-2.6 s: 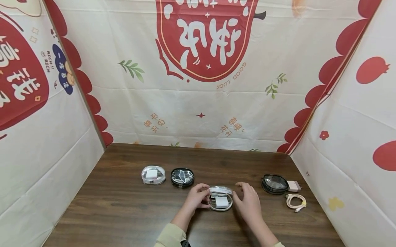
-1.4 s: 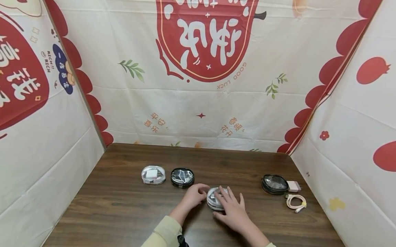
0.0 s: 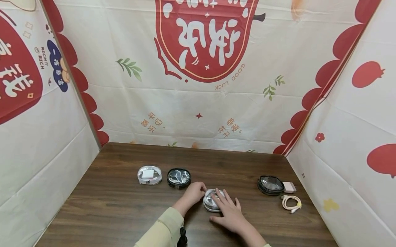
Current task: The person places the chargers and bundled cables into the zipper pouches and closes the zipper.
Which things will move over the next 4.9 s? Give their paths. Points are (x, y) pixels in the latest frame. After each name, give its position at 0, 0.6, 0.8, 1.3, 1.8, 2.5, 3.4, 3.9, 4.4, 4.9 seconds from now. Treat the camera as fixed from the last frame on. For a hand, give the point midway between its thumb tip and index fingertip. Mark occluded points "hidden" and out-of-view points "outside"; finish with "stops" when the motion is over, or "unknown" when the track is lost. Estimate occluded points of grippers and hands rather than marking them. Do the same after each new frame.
left hand: (212, 193) (212, 192) (212, 192) (209, 197) (209, 201) (208, 202) (209, 195) (208, 198) (210, 203) (209, 201)

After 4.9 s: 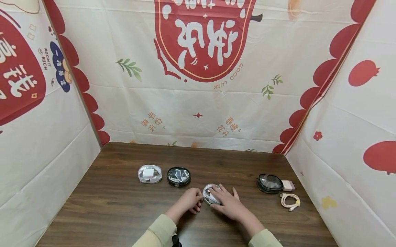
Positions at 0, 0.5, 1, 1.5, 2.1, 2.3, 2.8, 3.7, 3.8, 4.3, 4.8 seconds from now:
left hand: (208, 199) (208, 191) (207, 192) (209, 195) (212, 200) (212, 201) (207, 194) (206, 192) (206, 192) (206, 195) (207, 202)

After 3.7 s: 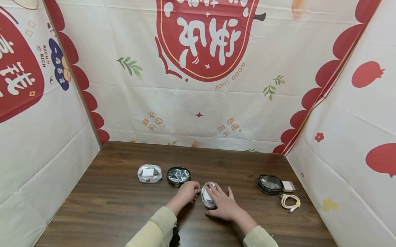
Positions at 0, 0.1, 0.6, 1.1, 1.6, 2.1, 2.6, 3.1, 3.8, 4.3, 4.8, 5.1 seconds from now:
left hand: (206, 193) (206, 193) (206, 195) (208, 203) (206, 201) (204, 193) (203, 191) (201, 195) (204, 202) (203, 201) (203, 193) (204, 191)

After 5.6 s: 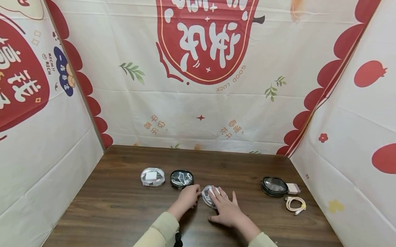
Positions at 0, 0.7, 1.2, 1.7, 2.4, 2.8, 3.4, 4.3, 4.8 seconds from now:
left hand: (206, 194) (207, 197) (208, 202) (209, 201) (207, 196) (207, 197) (209, 200) (210, 207) (209, 197)

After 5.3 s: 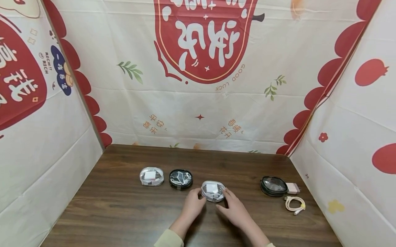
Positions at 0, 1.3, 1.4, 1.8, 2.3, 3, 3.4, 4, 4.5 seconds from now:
clear zipper pouch with white trim: (213, 191) (210, 182) stops
clear zipper pouch with black trim: (273, 186) (273, 186) (273, 186) (273, 186) (273, 186) (269, 186) (259, 186) (248, 190) (246, 193)
left hand: (210, 194) (208, 187) (210, 188) (221, 192) (235, 195) (245, 192) (244, 191) (243, 187) (242, 192)
right hand: (225, 198) (224, 189) (227, 190) (249, 192) (277, 188) (273, 188) (263, 189) (253, 192) (252, 194)

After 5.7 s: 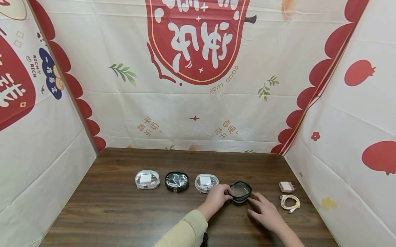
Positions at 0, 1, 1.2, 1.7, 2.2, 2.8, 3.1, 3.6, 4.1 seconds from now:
coiled pink cable: (290, 202) (290, 202) (290, 202) (290, 202) (290, 202) (290, 202) (286, 201) (281, 202) (276, 202)
left hand: (238, 197) (234, 187) stops
right hand: (253, 204) (247, 209) (247, 210) (256, 205) (286, 200) (303, 201) (300, 202) (298, 204) (295, 199)

